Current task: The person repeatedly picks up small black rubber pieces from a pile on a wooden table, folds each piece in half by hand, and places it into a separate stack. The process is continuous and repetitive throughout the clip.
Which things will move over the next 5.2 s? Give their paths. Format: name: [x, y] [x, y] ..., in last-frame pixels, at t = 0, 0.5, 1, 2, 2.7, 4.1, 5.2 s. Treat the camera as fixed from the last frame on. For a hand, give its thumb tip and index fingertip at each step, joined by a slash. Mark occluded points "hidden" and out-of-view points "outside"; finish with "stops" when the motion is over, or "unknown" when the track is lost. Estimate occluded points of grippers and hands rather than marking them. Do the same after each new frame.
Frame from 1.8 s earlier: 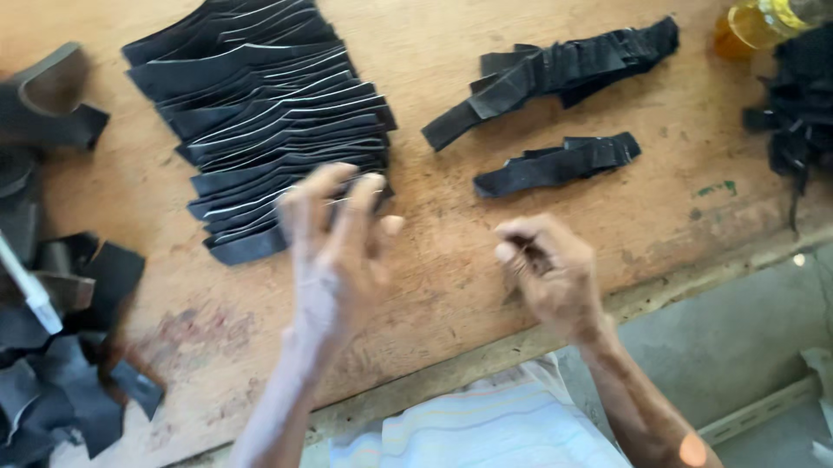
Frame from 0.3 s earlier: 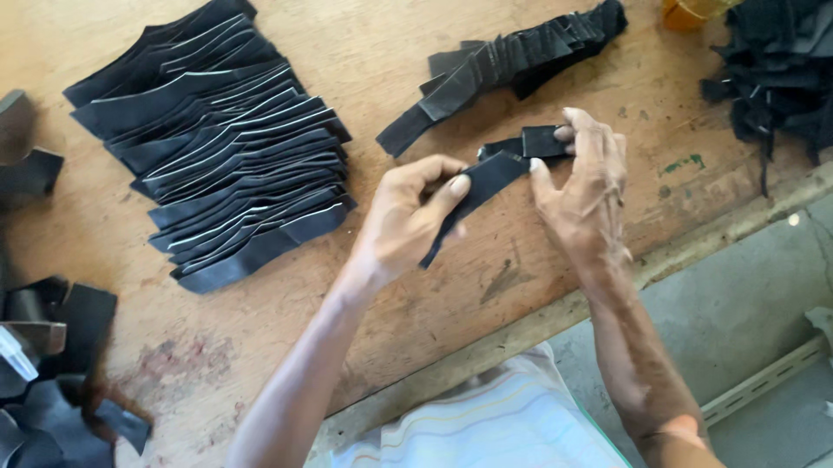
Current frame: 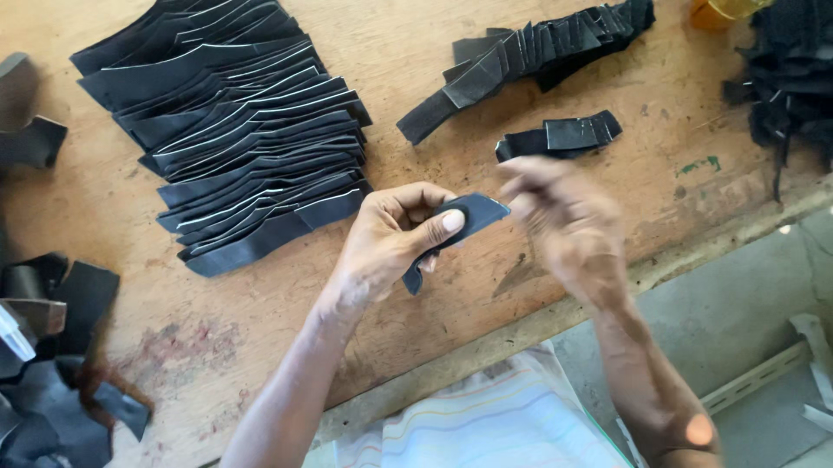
long black rubber strip: [456, 226] [224, 232] [150, 271] [152, 217] [132, 223] [146, 196] [110, 199]
small black rubber tab: hidden [246, 227] [258, 220] [201, 199] [177, 202] [162, 178] [128, 142]
left hand: [458, 217]/[465, 210] [196, 229]/[199, 224] [152, 250]/[170, 246] [153, 224]/[173, 215] [120, 215]/[143, 210] [117, 178]/[143, 179] [99, 164]/[112, 134]
right hand: [505, 206]/[509, 163] [232, 241]/[246, 211] [261, 224]/[258, 207] [201, 200]/[205, 182] [172, 205]/[175, 190] [171, 177]/[175, 166] [105, 171]/[138, 125]

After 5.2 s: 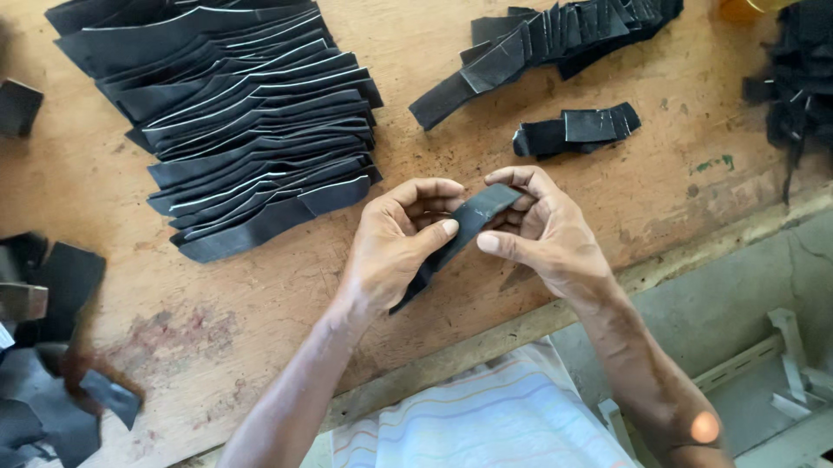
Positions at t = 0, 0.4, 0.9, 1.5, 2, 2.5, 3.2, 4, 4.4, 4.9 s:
long black rubber strip: [436, 255] [469, 270] [526, 276] [514, 275] [501, 272] [498, 271] [498, 261] [499, 256] [500, 257] [506, 258]
small black rubber tab: [495, 200] [498, 190] [457, 231] [450, 227] [437, 220] [434, 217] [433, 207] [434, 196] [433, 199] [446, 212]
left hand: [457, 224]/[462, 188] [473, 228]/[472, 206] [481, 248]/[468, 192] [468, 250]/[452, 193] [450, 237]/[448, 205] [448, 231]/[443, 202] [449, 219]/[446, 190] [451, 207]/[442, 183] [452, 208]/[445, 183] [468, 215]/[464, 187]
right hand: [487, 237]/[492, 179] [498, 231]/[514, 166] [509, 248]/[499, 217] [485, 243]/[481, 237] [479, 231]/[477, 223] [473, 230]/[470, 229] [471, 217]/[467, 215] [471, 209]/[467, 203] [471, 211]/[466, 210] [478, 213]/[475, 217]

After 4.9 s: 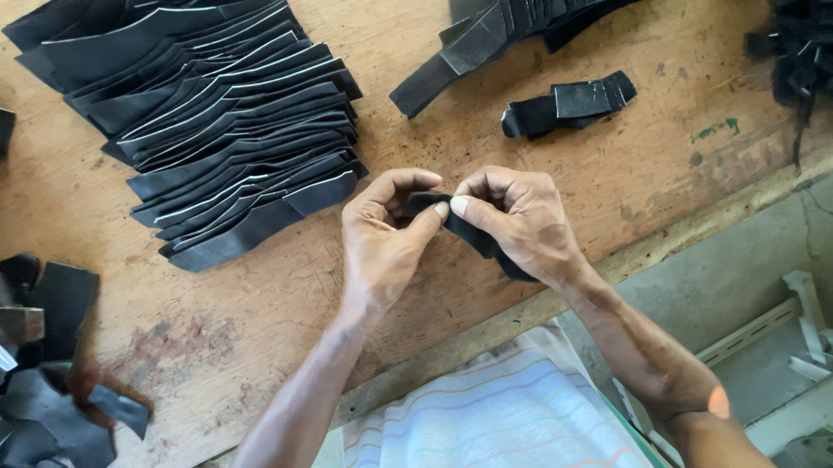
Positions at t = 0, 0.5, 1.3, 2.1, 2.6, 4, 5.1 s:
long black rubber strip: [489, 244] [496, 238] [437, 274] [423, 270] [422, 262] [427, 250] [253, 261]
small black rubber tab: [426, 203] [426, 187] [463, 194] [457, 193] [461, 180] [455, 223] [298, 237]
left hand: [447, 204]/[440, 176] [434, 196]/[422, 157] [404, 210]/[385, 152] [414, 233]/[403, 174] [406, 234]/[387, 174] [388, 259]/[381, 222] [91, 418]/[37, 404]
right hand: [457, 201]/[456, 205] [474, 198]/[464, 202] [455, 222]/[451, 220] [458, 223]/[443, 226] [453, 209]/[449, 220] [410, 261]/[406, 237] [167, 351]/[156, 336]

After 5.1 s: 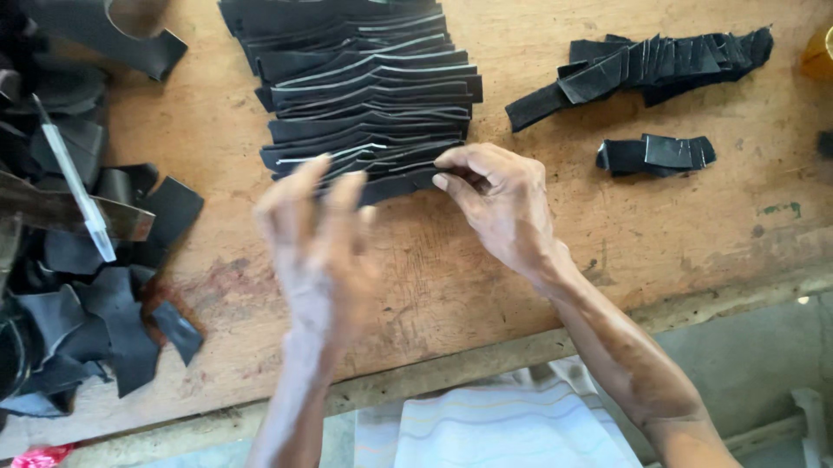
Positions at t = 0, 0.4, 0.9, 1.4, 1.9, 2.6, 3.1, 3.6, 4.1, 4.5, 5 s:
long black rubber strip: [377, 191] [337, 230] stops
small black rubber tab: [429, 177] [427, 204] stops
white-edged black rubber strip: hidden hidden hidden [756, 199] [735, 201] [785, 165] [613, 234] [566, 243] [563, 265] [567, 247] [548, 301]
small pile of black rubber pieces: [656, 155] [656, 155] [643, 183] [624, 212] [635, 207] [646, 206] [629, 194] stops
left hand: [365, 212]/[356, 175] [416, 235]/[414, 194] [694, 221]/[758, 158] [735, 196]/[740, 183] [700, 219]/[732, 188] [761, 174]/[775, 157] [622, 215]/[618, 204] [578, 224]/[560, 218] [582, 254]/[562, 246] [575, 230]/[558, 224] [565, 286]/[544, 277]
right hand: [436, 175]/[438, 157] [602, 188]/[602, 168] [769, 179]/[780, 157] [785, 206]/[797, 178] [732, 219]/[795, 183] [721, 211]/[765, 187] [713, 208]/[730, 204] [597, 254]/[579, 224] [604, 197]/[589, 205] [587, 239]/[576, 214] [615, 272]/[614, 261]

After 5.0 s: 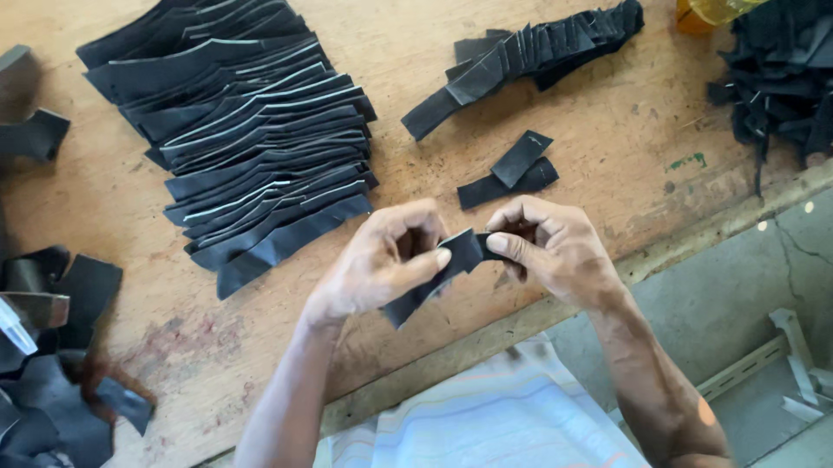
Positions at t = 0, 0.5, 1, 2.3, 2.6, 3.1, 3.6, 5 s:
white-edged black rubber strip: [431, 277] [436, 253] [423, 275] [403, 272] [405, 265] [408, 263] [415, 263] [491, 258]
small white-edged black rubber tab: [492, 246] [514, 213] [491, 232] [457, 217] [459, 210] [461, 207] [465, 206] [440, 191]
left hand: [444, 261]/[424, 258] [454, 249]/[458, 242] [453, 246]/[455, 244] [425, 242]/[434, 234] [428, 234]/[437, 226] [430, 229]/[437, 226] [437, 227]/[443, 226] [453, 216]/[443, 194]
right hand: [494, 240]/[493, 229] [514, 221]/[519, 203] [492, 241]/[489, 212] [451, 217]/[449, 202] [452, 212]/[450, 196] [454, 212]/[448, 198] [454, 217]/[452, 197] [489, 233]/[481, 210]

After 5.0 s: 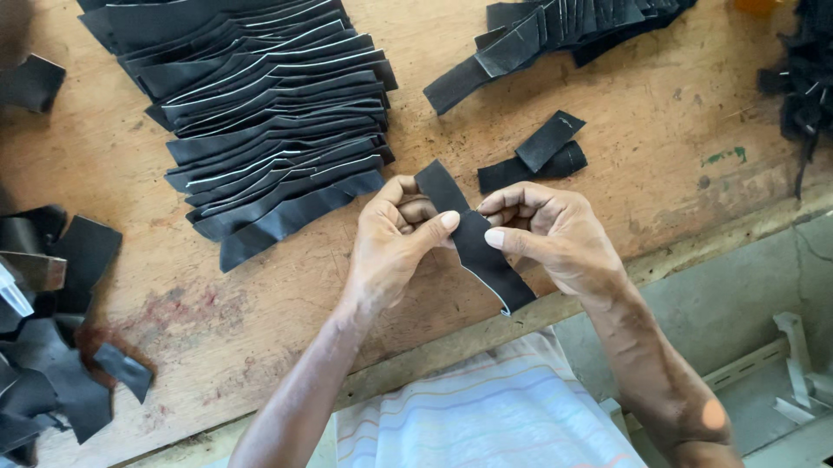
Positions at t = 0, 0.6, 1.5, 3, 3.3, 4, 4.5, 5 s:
white-edged black rubber strip: [492, 265] [495, 262] [501, 247] [426, 239] [433, 242] [448, 231] [434, 220] [439, 217]
small white-edged black rubber tab: [440, 186] [436, 194] [451, 170] [473, 215] [482, 207] [484, 203] [472, 199] [480, 198]
left hand: [453, 216]/[444, 189] [457, 214]/[441, 181] [466, 218]/[441, 164] [437, 220]/[432, 193] [452, 236]/[438, 187] [439, 190]/[438, 165] [446, 192]/[441, 163] [457, 205]/[442, 155]
right hand: [491, 238]/[484, 210] [480, 232]/[475, 223] [499, 207]/[483, 204] [466, 243]/[462, 212] [473, 233]/[469, 212] [473, 228]/[471, 202] [458, 224]/[457, 199] [463, 220]/[460, 201]

